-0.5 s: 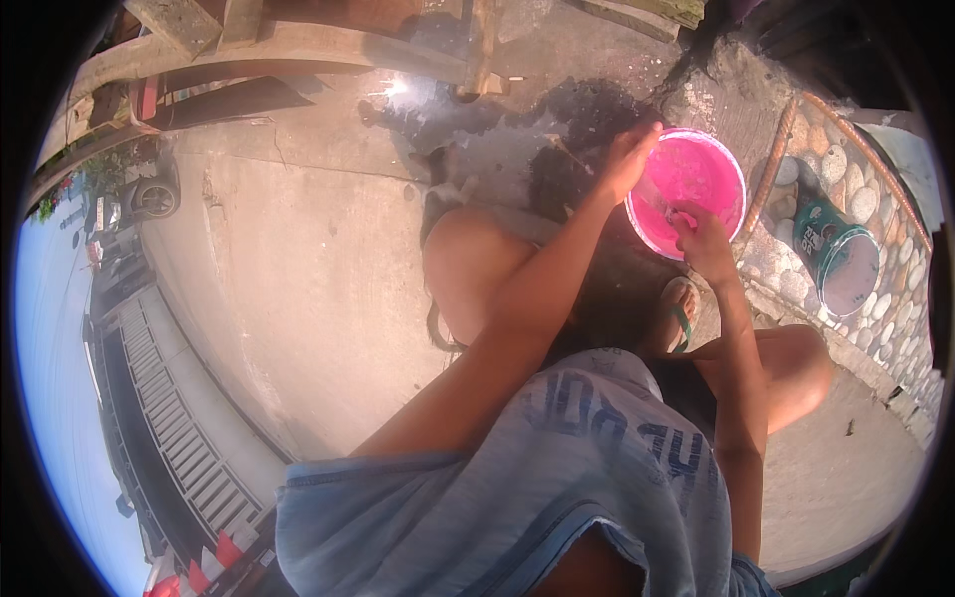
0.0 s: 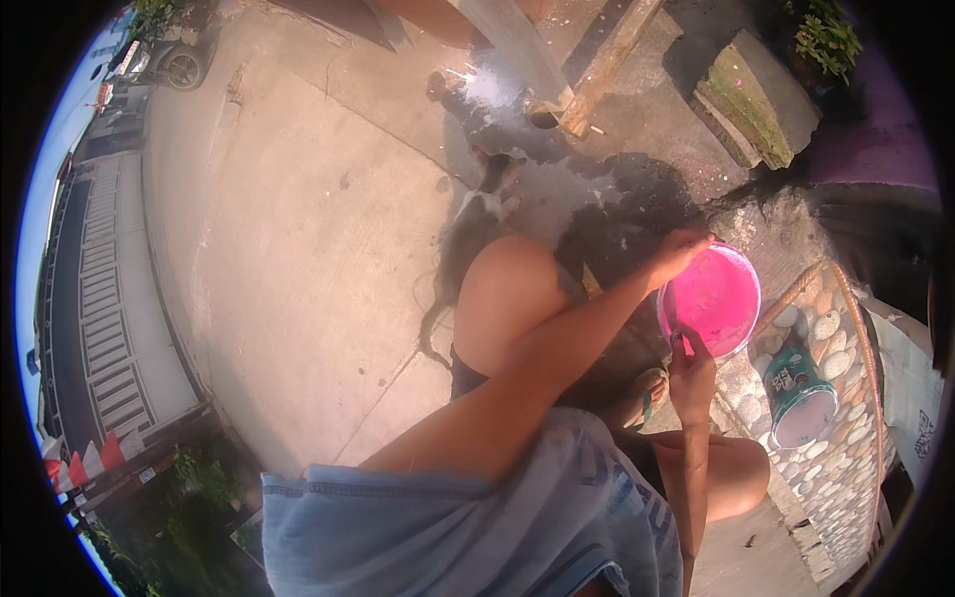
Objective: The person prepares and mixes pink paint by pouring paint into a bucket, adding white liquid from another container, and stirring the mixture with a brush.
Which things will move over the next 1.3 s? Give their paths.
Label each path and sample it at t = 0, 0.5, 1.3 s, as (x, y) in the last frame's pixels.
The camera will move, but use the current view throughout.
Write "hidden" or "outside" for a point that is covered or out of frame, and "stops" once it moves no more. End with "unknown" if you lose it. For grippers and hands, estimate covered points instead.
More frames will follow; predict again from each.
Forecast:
paint brush: (683, 337) (676, 325) (662, 319)

